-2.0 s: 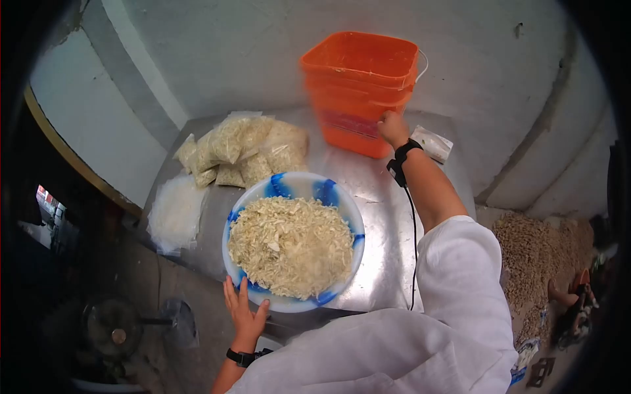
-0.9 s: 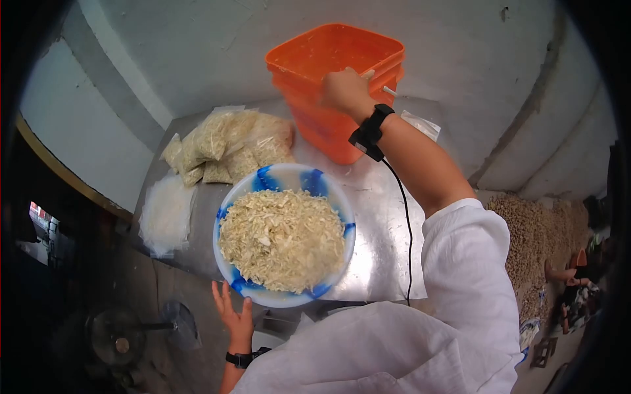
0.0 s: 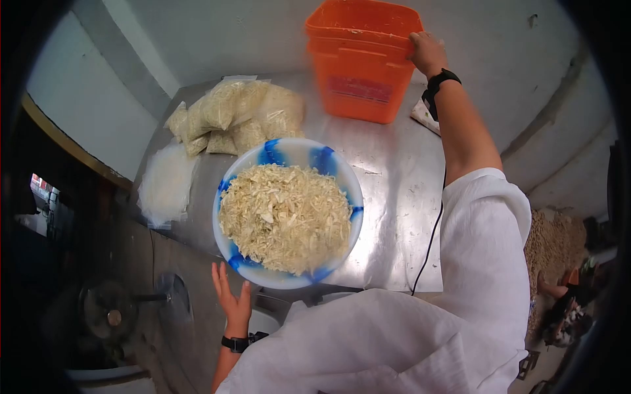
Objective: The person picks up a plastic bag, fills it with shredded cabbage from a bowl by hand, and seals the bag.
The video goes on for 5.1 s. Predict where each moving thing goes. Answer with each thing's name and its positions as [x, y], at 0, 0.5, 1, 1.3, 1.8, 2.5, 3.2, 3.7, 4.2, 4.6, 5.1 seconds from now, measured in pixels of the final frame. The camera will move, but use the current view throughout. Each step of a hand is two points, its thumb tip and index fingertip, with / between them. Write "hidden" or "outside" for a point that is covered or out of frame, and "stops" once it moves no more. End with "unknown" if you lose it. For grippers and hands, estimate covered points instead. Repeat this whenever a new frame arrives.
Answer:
orange plastic bucket: [362, 61] [306, 73] stops
left hand: [246, 283]/[223, 264] [221, 256]/[212, 248] [212, 236]/[226, 226] [212, 234]/[228, 225] [194, 267]/[204, 256] [196, 336]/[200, 332] [213, 351]/[218, 347] [206, 340]/[212, 337] [220, 361]/[226, 358] [225, 359]/[229, 357] [214, 341]/[219, 339]
right hand: [409, 56]/[411, 44] [384, 131]/[392, 104] [354, 210]/[349, 198] [353, 209]/[350, 196] [349, 252]/[346, 216] [268, 181]/[264, 153] [276, 226]/[270, 215] [286, 232]/[271, 228] [261, 172]/[249, 165] [279, 203]/[269, 201] [284, 265]/[268, 253]

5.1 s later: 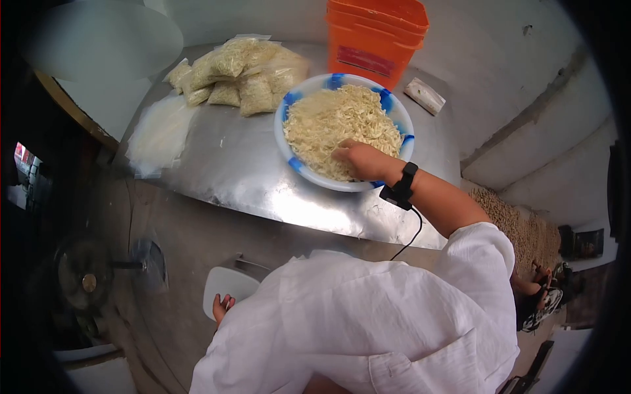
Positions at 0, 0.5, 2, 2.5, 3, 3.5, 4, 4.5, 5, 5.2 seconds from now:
left hand: [216, 296]/[219, 296] [220, 301]/[222, 300] [229, 317]/[230, 316] [228, 315]/[229, 314] [217, 304]/[219, 302] [229, 314]/[231, 312] [231, 288]/[230, 283] [197, 216]/[196, 210] [184, 164]/[186, 156] [188, 168]/[192, 159]
right hand: [351, 168]/[336, 156] [343, 144]/[327, 139] [358, 98]/[349, 90] [312, 138]/[296, 141] [354, 154]/[347, 145] [379, 164]/[374, 149] [427, 89]/[404, 82] [456, 76]/[415, 40] [382, 74]/[371, 74] [352, 62]/[339, 58]

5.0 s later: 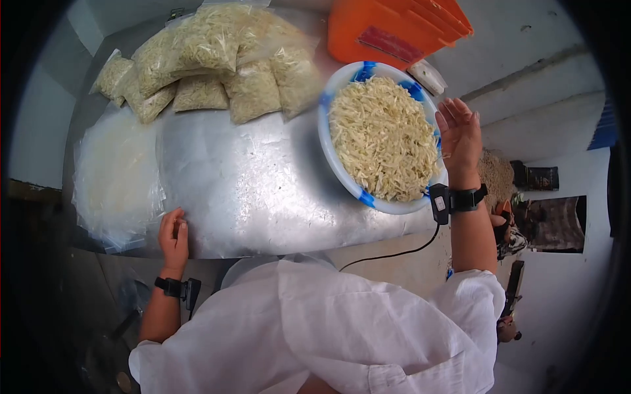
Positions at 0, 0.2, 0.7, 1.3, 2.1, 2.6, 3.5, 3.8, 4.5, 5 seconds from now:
left hand: [181, 223]/[178, 209] [189, 226]/[189, 211] [190, 228]/[188, 213] [192, 234]/[187, 219] [281, 288]/[283, 271] [269, 290]/[272, 283] [267, 264]/[270, 262] [232, 251]/[233, 252] [270, 267]/[274, 263] [301, 254]/[307, 247]
right hand: [476, 112]/[455, 100] [482, 116]/[453, 93] [418, 154]/[408, 134] [427, 199]/[419, 167] [293, 305]/[277, 282] [291, 314]/[270, 292] [285, 269]/[261, 246] [239, 244]/[219, 236] [281, 266]/[271, 254] [319, 249]/[321, 245]

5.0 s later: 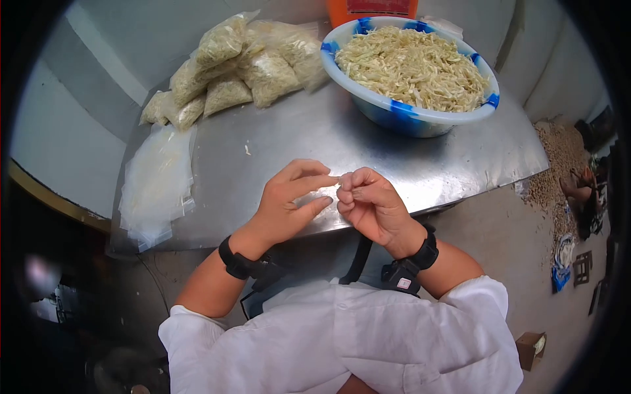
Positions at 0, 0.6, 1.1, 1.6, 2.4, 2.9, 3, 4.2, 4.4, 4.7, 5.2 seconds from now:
clear plastic zip bag: hidden hidden hidden hidden hidden hidden hidden hidden hidden [159, 176] [164, 161]
left hand: [328, 202]/[334, 187] [288, 184]/[291, 178] [202, 199]/[201, 191] [195, 205]/[193, 197] unknown
right hand: [354, 191]/[355, 182] [429, 78]/[424, 52] [348, 179]/[343, 169] [337, 183]/[338, 180] [244, 150]/[245, 144] [249, 141]/[245, 140] [243, 131]/[239, 129] [314, 221]/[295, 207] [319, 222]/[300, 208] [318, 225]/[299, 212] [330, 232]/[313, 220]

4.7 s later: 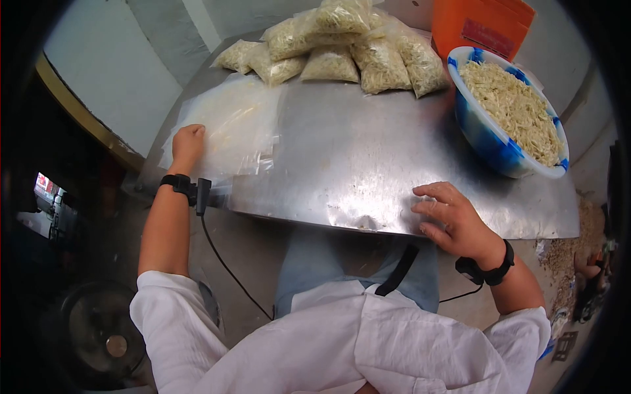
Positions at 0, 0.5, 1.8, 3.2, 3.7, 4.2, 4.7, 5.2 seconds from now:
clear plastic zip bag: [227, 123] [259, 107] [323, 140] [323, 140] [323, 140] [329, 133] [319, 136] [389, 87]
clear plastic zip bag: hidden [251, 114] [287, 145] stops
left hand: [204, 129]/[202, 128] [231, 133]/[231, 129] [184, 209]/[182, 182] [180, 42]/[190, 27] [284, 155]/[281, 133] [303, 168]/[301, 158] [299, 147]/[298, 145] [335, 107]/[349, 108]
right hand: [428, 228]/[418, 209] [440, 237]/[432, 222] [491, 240]/[489, 226] [500, 196]/[494, 182] [507, 268]/[500, 255] [500, 275]/[498, 265] [421, 214]/[408, 201] [355, 173]/[357, 114]

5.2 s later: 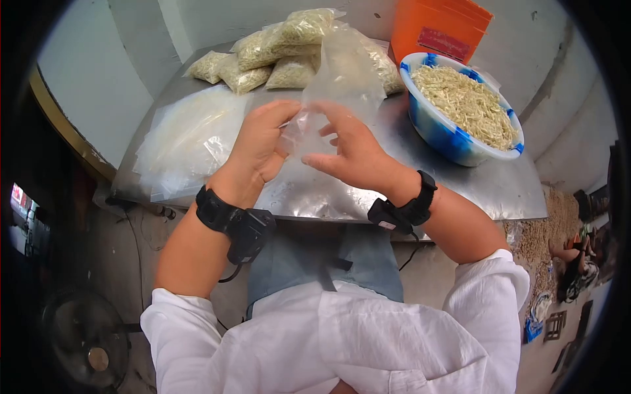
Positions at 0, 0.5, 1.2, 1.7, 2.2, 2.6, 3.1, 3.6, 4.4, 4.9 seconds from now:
clear plastic zip bag: [340, 87] [394, 126] [357, 163] [325, 154] [343, 163] [329, 162] [335, 161] [334, 155] [333, 145] [347, 144]
left hand: [294, 103]/[306, 105] [384, 137]/[384, 109] [307, 140]/[332, 130] [268, 125]/[265, 101] [364, 144]/[364, 138] [351, 131]/[354, 135] [348, 138]/[348, 142] [350, 137]/[347, 133] [344, 130]/[346, 124] [351, 135]/[352, 127]
right hand: [313, 159]/[313, 109] [413, 127]/[408, 94] [399, 137]/[374, 78] [375, 140]/[373, 121] [376, 133]/[383, 119] [366, 131]/[361, 127] [397, 162]/[395, 156] [400, 177]/[400, 174] [401, 179]/[402, 175] [363, 129]/[360, 124]

